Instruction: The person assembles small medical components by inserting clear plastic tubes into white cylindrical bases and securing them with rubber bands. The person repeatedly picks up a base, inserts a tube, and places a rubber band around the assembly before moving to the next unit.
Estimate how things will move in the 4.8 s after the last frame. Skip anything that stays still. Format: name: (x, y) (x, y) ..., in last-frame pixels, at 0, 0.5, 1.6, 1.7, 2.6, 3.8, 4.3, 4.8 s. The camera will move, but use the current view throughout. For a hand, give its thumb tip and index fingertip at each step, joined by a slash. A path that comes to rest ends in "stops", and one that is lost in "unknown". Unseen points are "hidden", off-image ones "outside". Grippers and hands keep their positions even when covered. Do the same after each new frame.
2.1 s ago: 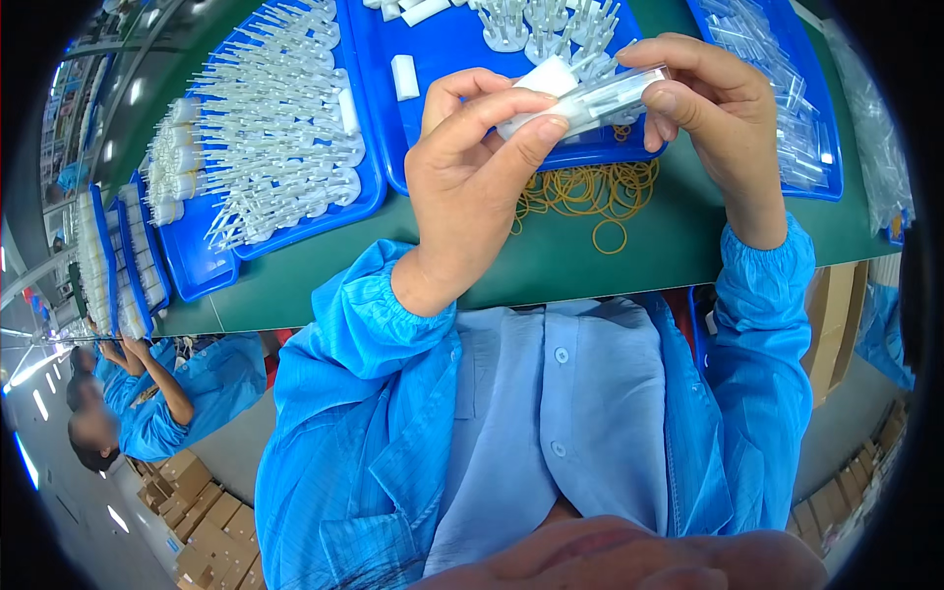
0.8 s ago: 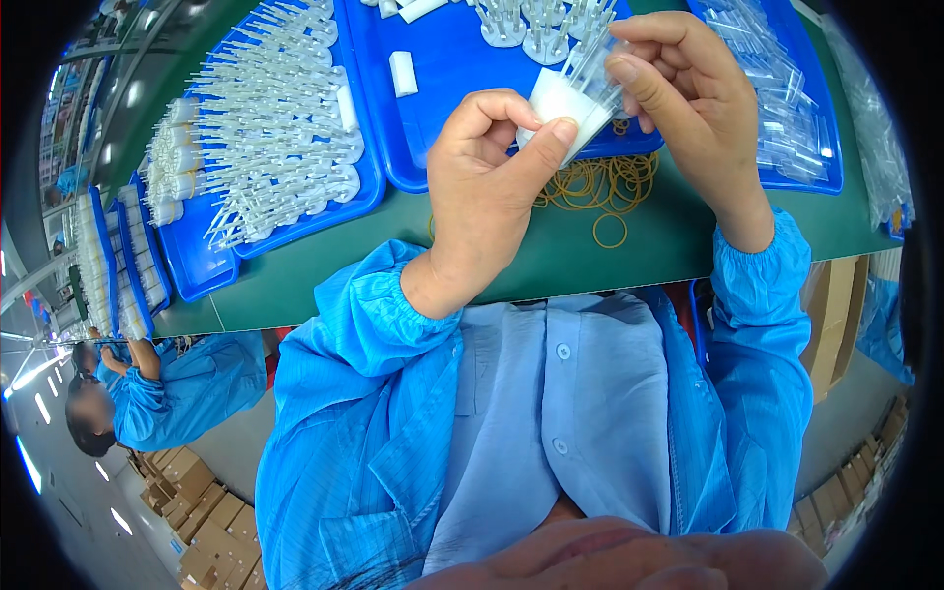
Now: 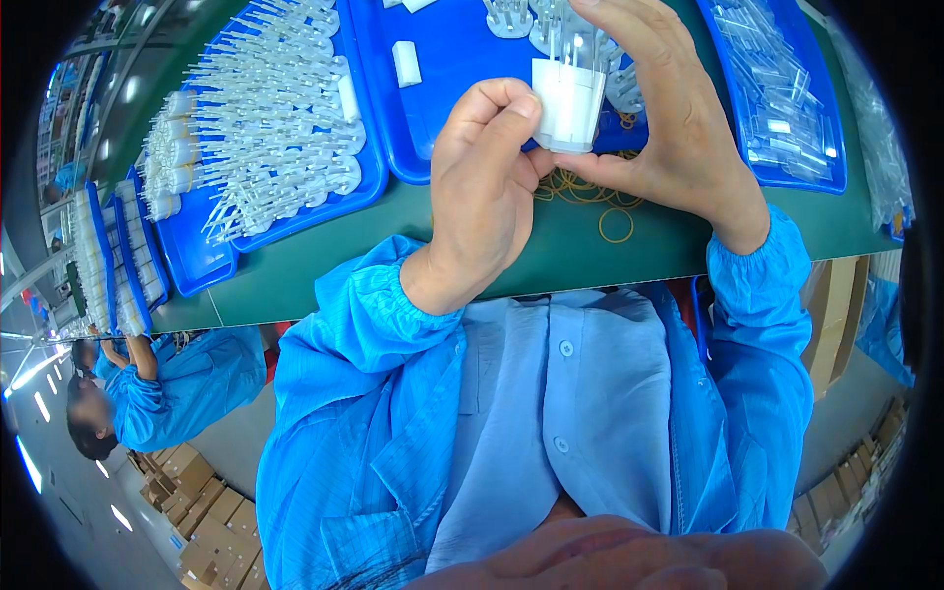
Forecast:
white cylindrical assembly with prongs: (566, 103) (559, 96) (559, 89) (561, 89) (541, 70) stops
clear plastic tube: (584, 53) (574, 61) (578, 86) (580, 87) hidden hidden hidden hidden
clear plastic tube: hidden hidden hidden hidden hidden (653, 22) (658, 34) (682, 34)
left hand: (530, 108)/(538, 89) (508, 97)/(534, 85) (528, 95)/(527, 81) (523, 92)/(528, 80) (540, 108)/(494, 65) (543, 111)/(521, 68) (548, 108)/(525, 60) (543, 105)/(523, 58)
right hand: (574, 121)/(588, 3) (576, 123)/(595, 21) (592, 107)/(599, 36) (592, 104)/(600, 36) (754, 40)/(747, 22) (691, 31)/outside (698, 37)/(661, 11) (711, 39)/(677, 11)

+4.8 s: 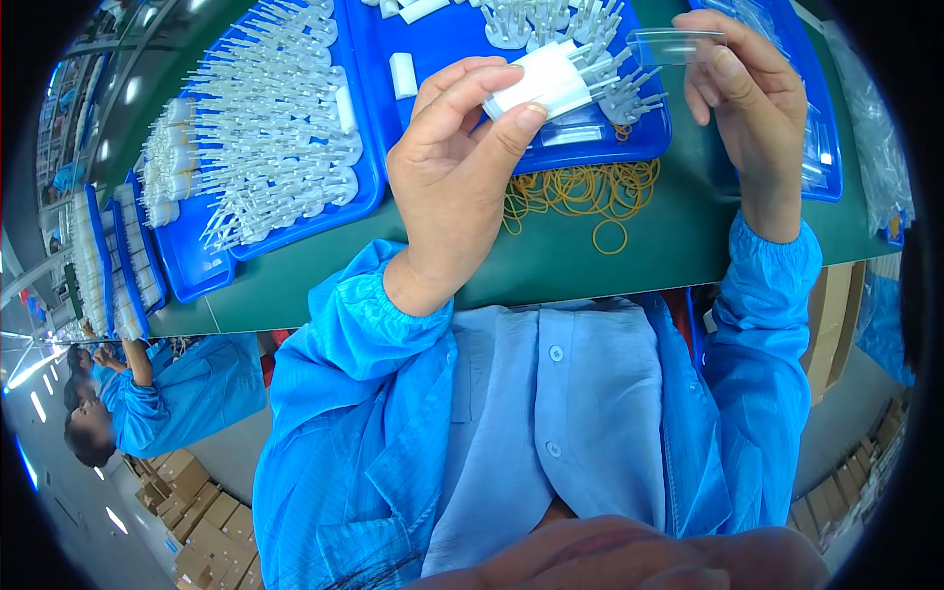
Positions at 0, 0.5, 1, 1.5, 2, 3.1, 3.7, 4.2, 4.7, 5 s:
white cylindrical assembly with prongs: (541, 84) (549, 91) (539, 106) (539, 108) (557, 110) (560, 118) (556, 115) (559, 102) (484, 65) (399, 53)
clear plastic tube: (679, 47) (632, 74) (612, 91) (611, 97) (619, 86) (573, 56) (569, 65) (572, 94) hidden hidden
left hand: (540, 120)/(521, 73) (543, 122)/(526, 76) (550, 120)/(530, 88) (556, 125)/(531, 97) (570, 141)/(548, 110) (550, 124)/(541, 123) (525, 113)/(533, 107) (513, 108)/(533, 96) (470, 81)/(456, 64) (393, 72)/(366, 46)
right hand: (707, 52)/(674, 25) (670, 80)/(638, 50) (655, 96)/(623, 62) (653, 91)/(615, 63) (661, 80)/(621, 55) (560, 148)/outside (567, 149)/(576, 16) (573, 132)/(590, 47) (592, 72)/outside (576, 127)/(558, 103)

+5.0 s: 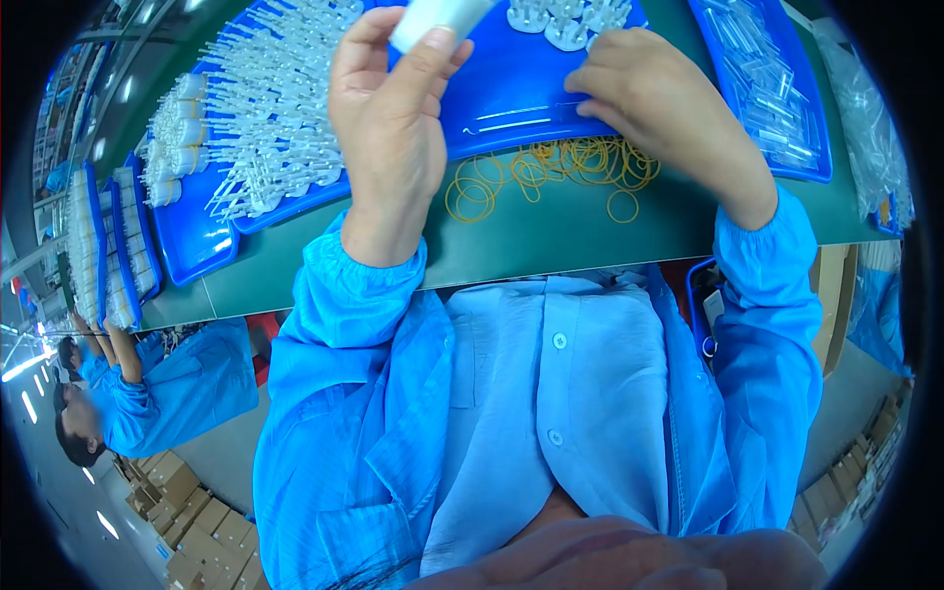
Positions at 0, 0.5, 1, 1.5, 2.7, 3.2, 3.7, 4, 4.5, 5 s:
white cylindrical assembly with prongs: (440, 18) (471, 30) (514, 51) (517, 51) (533, 50) (520, 53) (517, 55) (516, 59) (549, 69) (547, 75)
clear plastic tube: hidden (611, 21) (653, 18) (644, 17) (615, 38) (597, 49) (586, 57) (572, 57) (584, 40) (570, 27)
left hand: (435, 33)/(408, 10) (488, 60)/(445, 20) (524, 94)/(478, 38) (526, 94)/(482, 35) (524, 91)/(510, 47) (530, 81)/(518, 47) (534, 86)/(524, 59) (535, 88)/(515, 65) (547, 93)/(515, 86) (546, 89)/(515, 89)
right hand: (593, 100)/(577, 77) (631, 43)/(603, 1) (701, 39)/outside (682, 29)/outside (648, 45)/(628, 11) (629, 61)/(614, 29) (625, 65)/(611, 39) (629, 66)/(613, 43) (621, 30)/(613, 8) (576, 66)/outside

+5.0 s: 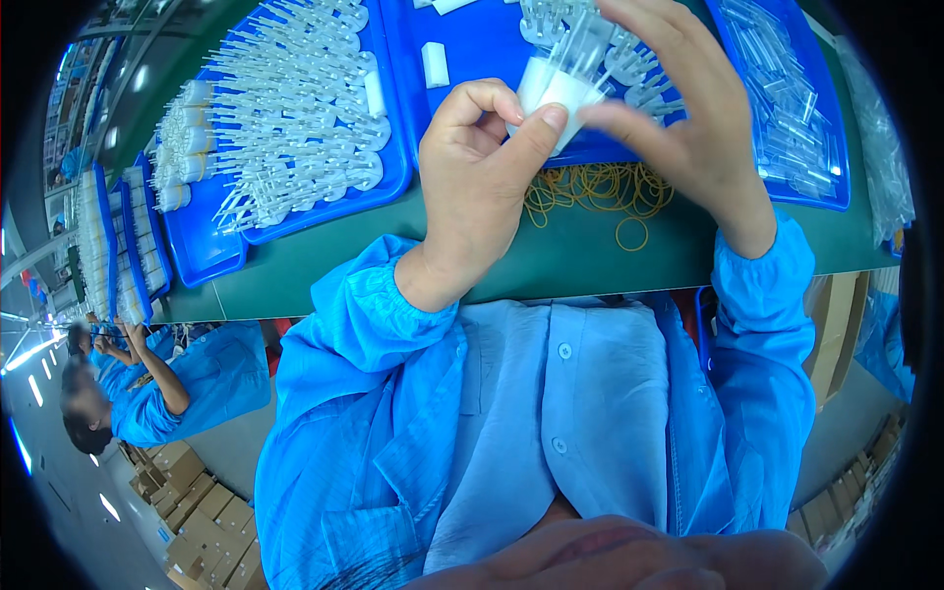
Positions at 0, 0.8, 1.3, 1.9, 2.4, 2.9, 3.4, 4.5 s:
white cylindrical assembly with prongs: (558, 100) (561, 96) (548, 104) (504, 114) (478, 201) (398, 224) (451, 239) (439, 194)
clear plastic tube: (584, 49) (569, 75) (558, 106) hidden hidden hidden hidden hidden
yellow rubber band: hidden hidden hidden hidden hidden (484, 207) (478, 220) (528, 128)
left hand: (556, 117)/(523, 116) (512, 95)/(525, 78) (514, 86)/(574, 81) (576, 160)/(548, 99) (508, 200)/(488, 177) (433, 217)/(405, 202) (476, 243)/(449, 183) (476, 231)/(444, 136)
right hand: (589, 93)/(604, 4) (581, 120)/(573, 40) (560, 134)/(551, 62) (710, 126)/(714, 97) (552, 252)/(524, 229) (522, 228)/(514, 216) (478, 196)/(476, 193) (522, 108)/(506, 89)

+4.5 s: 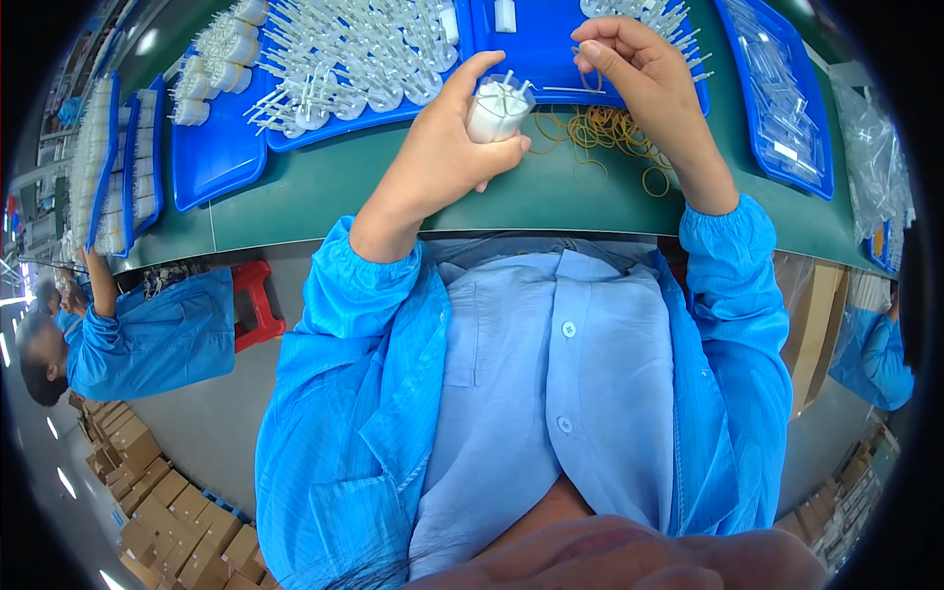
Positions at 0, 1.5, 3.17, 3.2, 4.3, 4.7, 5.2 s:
white cylindrical assembly with prongs: (499, 111) (551, 134) hidden hidden hidden hidden hidden
yellow rubber band: (586, 69) (554, 168) hidden hidden hidden hidden hidden
round plastic base with prongs: hidden hidden hidden hidden (575, 23) (556, 59) (535, 68)
heap of white wedge-shaped pieces: hidden hidden outside outside outside outside (530, 17)
left hand: (530, 146)/(509, 65) (600, 171)/(597, 145) (222, 122)/(210, 129) (242, 125)/(229, 132) (584, 9)/(571, 4) (548, 25)/(569, 32) (515, 52)/(546, 43)
right hand: (585, 51)/(571, 38) (617, 177)/(751, 55) (596, 114)/(581, 80) (599, 116)/(585, 88) outside outside (534, 1)/outside

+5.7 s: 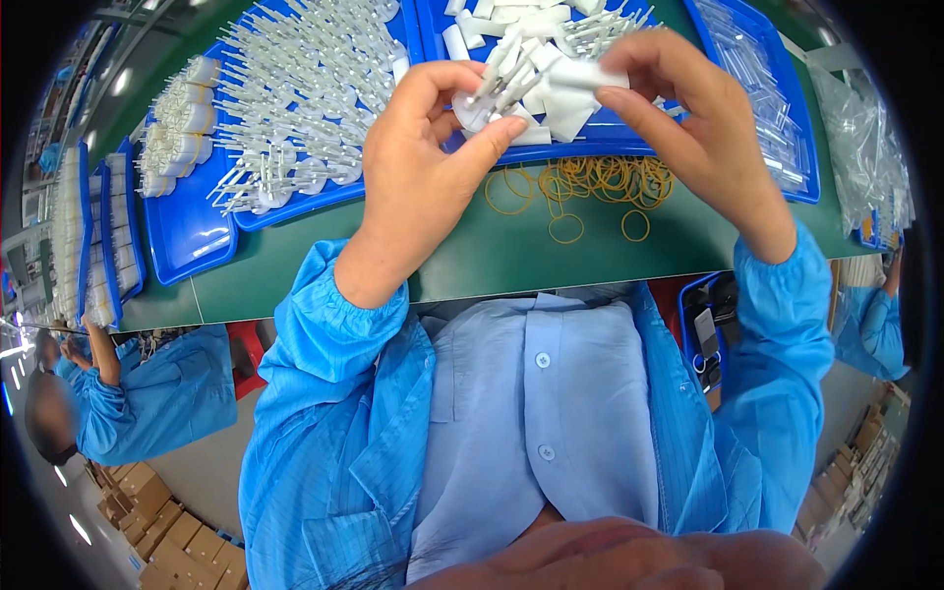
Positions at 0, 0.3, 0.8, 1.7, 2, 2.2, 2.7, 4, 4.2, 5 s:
round plastic base with prongs: (476, 109) (490, 87) (502, 89) (510, 91) (510, 92) (513, 93) (524, 95) (500, 88) (504, 93) (518, 96)
white wedge-shaped piece: (587, 75) (610, 54) (613, 76) (627, 84) (624, 82) (619, 84) (592, 96) (556, 85) (562, 93) (565, 101)
right hand: (612, 88)/(597, 55) (631, 68)/(615, 36) (643, 84)/(627, 59) (657, 86)/(654, 48) (657, 80)/(653, 48) (651, 81)/(643, 49) (643, 90)/(623, 69) (631, 80)/(627, 46) (642, 75)/(635, 48) (665, 70)/(643, 46)

